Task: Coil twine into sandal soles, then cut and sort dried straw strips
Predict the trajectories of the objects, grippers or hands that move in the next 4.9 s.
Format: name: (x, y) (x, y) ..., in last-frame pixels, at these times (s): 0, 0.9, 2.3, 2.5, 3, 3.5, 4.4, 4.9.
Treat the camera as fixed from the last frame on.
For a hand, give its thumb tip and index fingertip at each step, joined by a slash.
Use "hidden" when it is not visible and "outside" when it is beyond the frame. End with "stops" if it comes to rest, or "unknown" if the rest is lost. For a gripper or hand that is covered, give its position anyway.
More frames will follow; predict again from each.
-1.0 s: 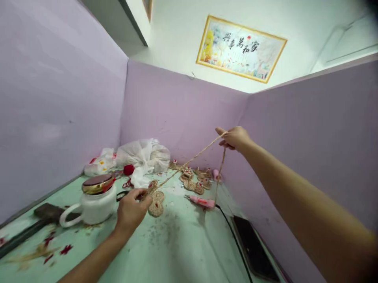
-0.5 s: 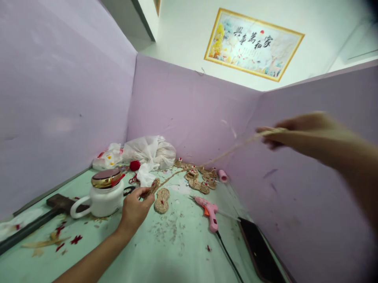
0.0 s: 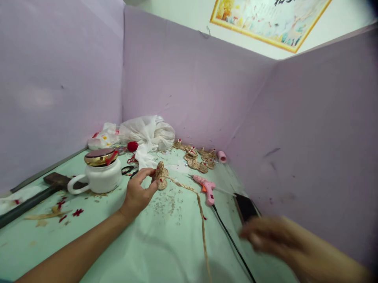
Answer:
coiled twine sandal sole: (159, 172) (164, 183) (166, 185) stops
braided twine strand: (202, 215) (198, 208) (195, 214) (196, 214) (197, 214) (198, 215) (201, 214) (202, 213)
pink hot glue gun: (206, 187) (209, 189) (204, 199) (205, 199) (207, 196) stops
left hand: (157, 179)/(157, 173) (161, 191)/(164, 182) (162, 192)/(166, 182) stops
right hand: (219, 175)/(222, 179) (212, 199)/(201, 198) (203, 210)/(199, 208) (204, 209)/(199, 210) (206, 207)/(203, 211) (206, 205)/(201, 203) (208, 205)/(202, 200) (208, 205)/(204, 204)

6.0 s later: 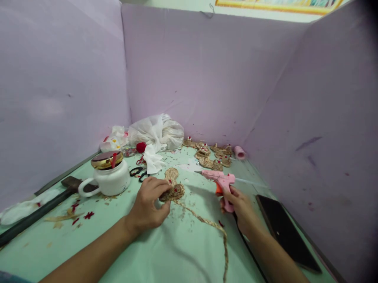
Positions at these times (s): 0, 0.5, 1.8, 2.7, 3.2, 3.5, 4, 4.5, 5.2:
coiled twine sandal sole: (173, 193) (170, 203) (175, 212) (177, 225) (178, 226) (179, 229) (180, 221) stops
braided twine strand: (217, 226) (214, 222) (218, 264) (217, 270) (215, 271) (212, 273) (214, 274) outside outside
pink hot glue gun: (220, 182) (207, 184) (211, 188) stops
left hand: (166, 200)/(174, 190) (162, 209)/(170, 204) (165, 216)/(173, 214) (166, 222)/(179, 225) (168, 222)/(180, 226) (170, 224)/(182, 228) (170, 226)/(178, 223) (169, 226)/(175, 228) (170, 226)/(177, 224)
right hand: (220, 188)/(219, 194) (204, 187)/(206, 196) (192, 208)/(193, 210) (189, 221)/(190, 216) (191, 217)/(189, 222) (189, 220)/(189, 225) (194, 215)/(190, 215) (185, 233)/(186, 218) (188, 233)/(187, 210)

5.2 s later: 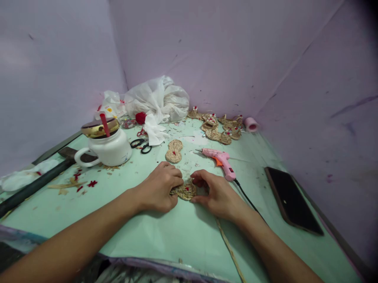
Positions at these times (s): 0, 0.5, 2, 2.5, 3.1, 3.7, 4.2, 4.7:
coiled twine sandal sole: (185, 190) (192, 194) (179, 162) (177, 160) (178, 163) stops
braided twine strand: (226, 242) (223, 228) (204, 203) (201, 200) (202, 207) stops
pink hot glue gun: (220, 159) (220, 159) (217, 158) (237, 169) (223, 184) (225, 182) (227, 180) (229, 178)
left hand: (174, 194)/(182, 192) (177, 191)/(194, 188) (178, 162)/(177, 161) (175, 158)/(176, 159) (178, 161)/(178, 161) (178, 161)/(179, 161) (179, 163)/(180, 162) (181, 163)/(178, 165)
right hand: (193, 200)/(192, 180) (209, 177)/(202, 169) (224, 169)/(224, 170) (236, 183)/(224, 182) (224, 198)/(217, 193) (225, 197)/(220, 194) (226, 193)/(222, 194) (226, 192)/(223, 191)

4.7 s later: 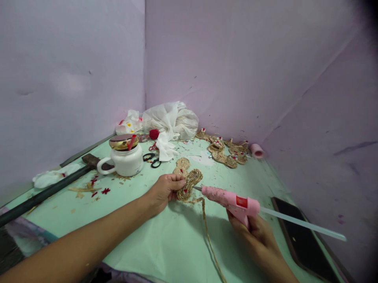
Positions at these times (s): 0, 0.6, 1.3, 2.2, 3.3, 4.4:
coiled twine sandal sole: (189, 184) (188, 184) (188, 184) (189, 184) (184, 183) (187, 196)
braided twine strand: (206, 230) (207, 231) (207, 231) (207, 230) (204, 231) (235, 263)
pink hot glue gun: (234, 204) (233, 204) (235, 203) (241, 199) hidden (227, 180)
left hand: (190, 182)/(186, 183) (189, 181)/(188, 182) (190, 182)/(188, 182) (189, 183)/(188, 183) (182, 182)/(182, 181) (186, 193)/(185, 194)

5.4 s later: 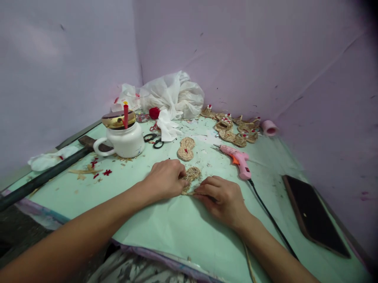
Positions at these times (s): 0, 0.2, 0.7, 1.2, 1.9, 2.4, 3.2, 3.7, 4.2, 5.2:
braided twine strand: (247, 255) (244, 255) (242, 252) (243, 254) (242, 252) (242, 253) (241, 252) (239, 243) (239, 244) (244, 265)
left hand: (186, 182)/(183, 180) (185, 182)/(183, 182) (186, 182)/(183, 183) (194, 192)/(183, 181) (187, 182)/(181, 182) (192, 181)/(182, 180) (186, 178)/(182, 178) (185, 178)/(182, 179) (185, 178)/(183, 179) (186, 180)/(187, 181)
right hand: (197, 192)/(194, 194) (200, 189)/(195, 187) (197, 184)/(200, 185) (198, 183)/(200, 185) (197, 181)/(199, 181) (199, 179)/(201, 180) (201, 180)/(202, 181) (204, 177)/(203, 177) (204, 175)/(203, 174) (195, 184)/(190, 184)

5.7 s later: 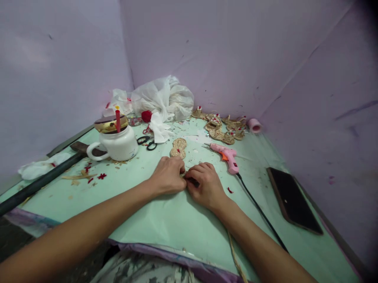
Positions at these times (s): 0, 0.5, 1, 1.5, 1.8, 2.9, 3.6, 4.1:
coiled twine sandal sole: (184, 175) (180, 165) (184, 158) (184, 158) (184, 159) (185, 160) (187, 164) (188, 168)
braided twine strand: (233, 253) (219, 205) (222, 202) (222, 202) (223, 203) (224, 202) (224, 205) (227, 206)
pink hot glue gun: (227, 155) (228, 156) (227, 148) (248, 168) (237, 176) stops
left hand: (181, 179)/(182, 178) (173, 169)/(181, 160) (176, 163)/(183, 152) (177, 163)/(184, 153) (177, 163)/(185, 153) (176, 163)/(186, 154) (178, 165)/(189, 157) (178, 167)/(191, 160)
right hand: (189, 183)/(185, 181) (238, 153)/(240, 155) (227, 165)/(226, 161) (243, 180)/(233, 178) (235, 189)/(229, 188) (235, 186)/(226, 181) stops

